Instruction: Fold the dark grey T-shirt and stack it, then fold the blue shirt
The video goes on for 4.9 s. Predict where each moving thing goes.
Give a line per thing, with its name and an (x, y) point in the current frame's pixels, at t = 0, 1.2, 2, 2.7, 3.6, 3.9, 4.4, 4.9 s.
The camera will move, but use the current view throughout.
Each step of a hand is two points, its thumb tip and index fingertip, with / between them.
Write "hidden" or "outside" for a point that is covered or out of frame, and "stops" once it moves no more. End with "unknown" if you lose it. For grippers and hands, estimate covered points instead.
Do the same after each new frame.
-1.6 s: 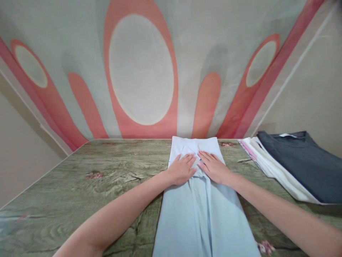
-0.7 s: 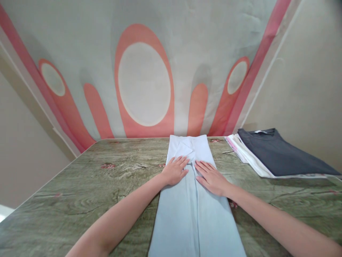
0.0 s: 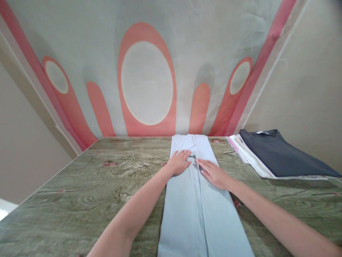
left hand: (191, 162)/(192, 153) (192, 166)/(198, 165) (192, 165)/(198, 164) (193, 165)/(200, 163) (183, 156)/(184, 153) (180, 156)/(182, 155) (181, 156)/(182, 156) (184, 159)/(190, 156)
right hand: (203, 172)/(196, 162) (205, 171)/(201, 168) (207, 165)/(205, 161) (206, 166)/(202, 160) (206, 165)/(206, 156) (202, 173)/(197, 163) (200, 178)/(194, 166) (203, 177)/(204, 164)

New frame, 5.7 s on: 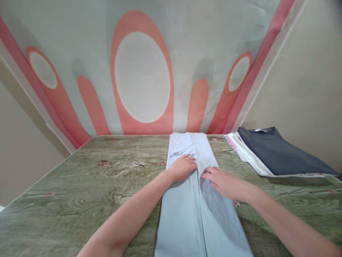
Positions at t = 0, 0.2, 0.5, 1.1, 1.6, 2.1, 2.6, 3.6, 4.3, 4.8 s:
light blue shirt: (196, 190) (199, 190) (200, 190) (200, 190) (200, 191) (199, 191) (200, 193) (201, 197) (200, 196) (195, 188)
left hand: (193, 170)/(198, 170) (193, 171)/(198, 171) (196, 170)/(200, 169) (201, 167)/(196, 158) (203, 167)/(197, 158) (200, 169)/(195, 158) (197, 168)/(195, 159) (197, 167)/(199, 164) (201, 179)/(202, 168) (196, 166)/(197, 156)
right hand: (215, 182)/(204, 180) (221, 181)/(209, 183) (219, 176)/(208, 179) (208, 168)/(203, 164) (205, 168)/(203, 165) (206, 169)/(203, 165) (212, 174)/(204, 172) (219, 197)/(206, 198) (212, 182)/(207, 170) (206, 171)/(201, 166)

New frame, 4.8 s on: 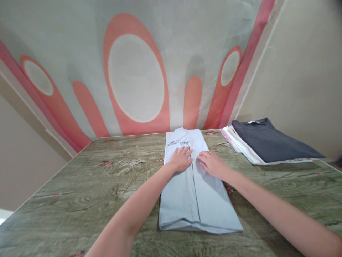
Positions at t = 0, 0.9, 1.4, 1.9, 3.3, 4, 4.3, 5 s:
left hand: (192, 160)/(193, 151) (198, 190)/(202, 179) (207, 228)/(209, 202) (169, 203)/(174, 195) (192, 208)/(189, 212) (197, 208)/(201, 209) (200, 213)/(205, 216) (183, 195)/(186, 183)
right hand: (201, 164)/(197, 160) (225, 221)/(212, 215) (220, 190)/(210, 183) (215, 188)/(207, 182) (196, 185)/(189, 184) (196, 193)/(187, 186) (195, 191)/(189, 191) (196, 188)/(193, 191)

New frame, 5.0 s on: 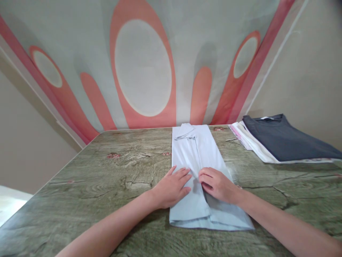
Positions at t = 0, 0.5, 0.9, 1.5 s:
left hand: (190, 189)/(193, 177) (193, 210)/(197, 183) unknown
right hand: (203, 183)/(200, 185) (204, 184)/(200, 186) (207, 195)/(200, 198) (209, 198)/(205, 198)

